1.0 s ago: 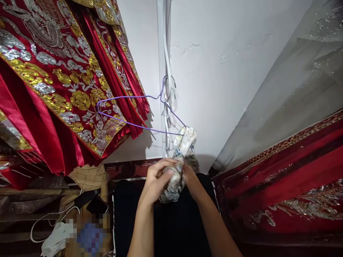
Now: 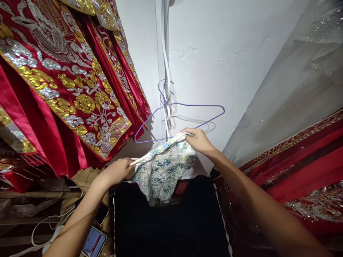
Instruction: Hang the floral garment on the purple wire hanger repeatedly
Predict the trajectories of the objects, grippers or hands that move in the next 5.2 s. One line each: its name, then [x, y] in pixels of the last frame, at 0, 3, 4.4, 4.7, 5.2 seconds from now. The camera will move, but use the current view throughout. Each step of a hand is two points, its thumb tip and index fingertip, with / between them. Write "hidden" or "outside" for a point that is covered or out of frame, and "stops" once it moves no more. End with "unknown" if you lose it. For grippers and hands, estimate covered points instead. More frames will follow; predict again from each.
floral garment: [163, 168] [170, 152] [172, 151] [166, 147] [167, 156]
purple wire hanger: [174, 116] [167, 112] [185, 109] [168, 110] [170, 120]
left hand: [136, 164]/[134, 171] [125, 121]/[133, 124] unknown
right hand: [186, 137]/[178, 135] [220, 117]/[204, 122] [202, 128]/[211, 106] [191, 126]/[194, 99] [193, 165]/[191, 170]

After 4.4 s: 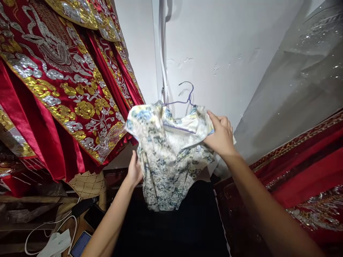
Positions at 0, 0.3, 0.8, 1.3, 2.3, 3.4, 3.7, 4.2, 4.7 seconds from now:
floral garment: [169, 156] [163, 152] [164, 161] [164, 160] [169, 153] [173, 157] [178, 164] [172, 188] [165, 175]
purple wire hanger: [181, 114] [164, 115] [166, 125] stops
right hand: [198, 133]/[206, 112] [187, 131]/[189, 105] [189, 170]/[187, 175] [171, 182]/[175, 193] [177, 129]/[175, 139] [181, 171]/[182, 184] [178, 186]/[182, 197] [167, 178]/[166, 175] [175, 141]/[170, 137]

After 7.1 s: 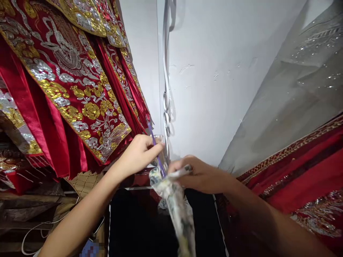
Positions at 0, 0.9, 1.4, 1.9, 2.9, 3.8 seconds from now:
floral garment: [174, 200] [156, 152] [157, 147] [162, 151] [162, 163] [157, 159]
purple wire hanger: [158, 153] [162, 106] [159, 103] [170, 107] [166, 122] [166, 122]
left hand: [164, 142]/[153, 155] [116, 145]/[131, 139] [141, 157]/[134, 150] [145, 161]/[139, 153] [145, 173]/[148, 167] [154, 184]/[138, 175]
right hand: [172, 173]/[174, 174] [182, 112]/[186, 101] [178, 107]/[182, 97] [188, 111]/[192, 103] [169, 150]/[159, 145] [170, 175]/[169, 186]

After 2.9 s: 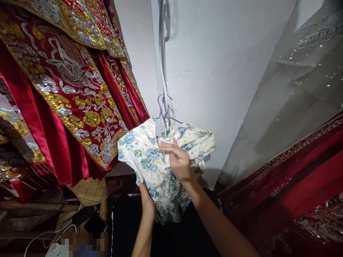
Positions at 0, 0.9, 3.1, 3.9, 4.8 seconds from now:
floral garment: [163, 168] [158, 163] [166, 164] [172, 193] [163, 178]
left hand: [146, 178]/[150, 172] [156, 190]/[139, 181] [127, 165]/[134, 164] [166, 172]/[168, 173] [140, 173]/[138, 178]
right hand: [169, 154]/[159, 150] [172, 180]/[171, 191] [175, 174]/[176, 186] [170, 176]/[164, 182] [180, 147]/[178, 149]

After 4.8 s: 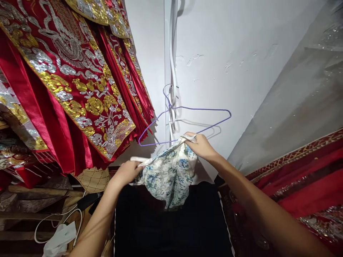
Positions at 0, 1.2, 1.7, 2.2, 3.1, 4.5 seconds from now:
floral garment: [167, 171] [188, 154] [174, 157] [171, 174] [166, 159] [165, 158]
purple wire hanger: [180, 121] [172, 113] [166, 115] [143, 132] [178, 120] [173, 122]
left hand: [144, 166]/[142, 171] [141, 121]/[141, 119] [136, 119]/[138, 118] [144, 115]/[143, 120] [133, 147]/[144, 143] [154, 180]/[138, 173]
right hand: [186, 141]/[184, 143] [222, 115]/[218, 122] [229, 125]/[211, 128] [204, 169]/[184, 157] [203, 142]/[211, 117] [172, 181]/[173, 192]

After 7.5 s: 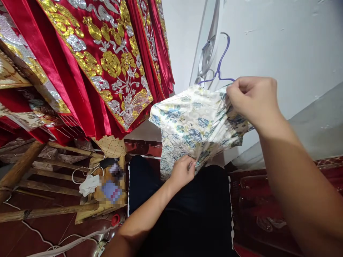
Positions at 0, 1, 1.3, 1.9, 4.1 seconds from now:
floral garment: [196, 128] [198, 125] [191, 128] [201, 155] hidden
left hand: [195, 164]/[197, 167] [197, 86]/[195, 88] [142, 113]/[147, 111] [195, 142]/[195, 143] [184, 81]/[185, 68]
right hand: [231, 92]/[233, 102] [203, 120]/[205, 126] [199, 148]/[200, 155] [206, 147]/[190, 151] unknown

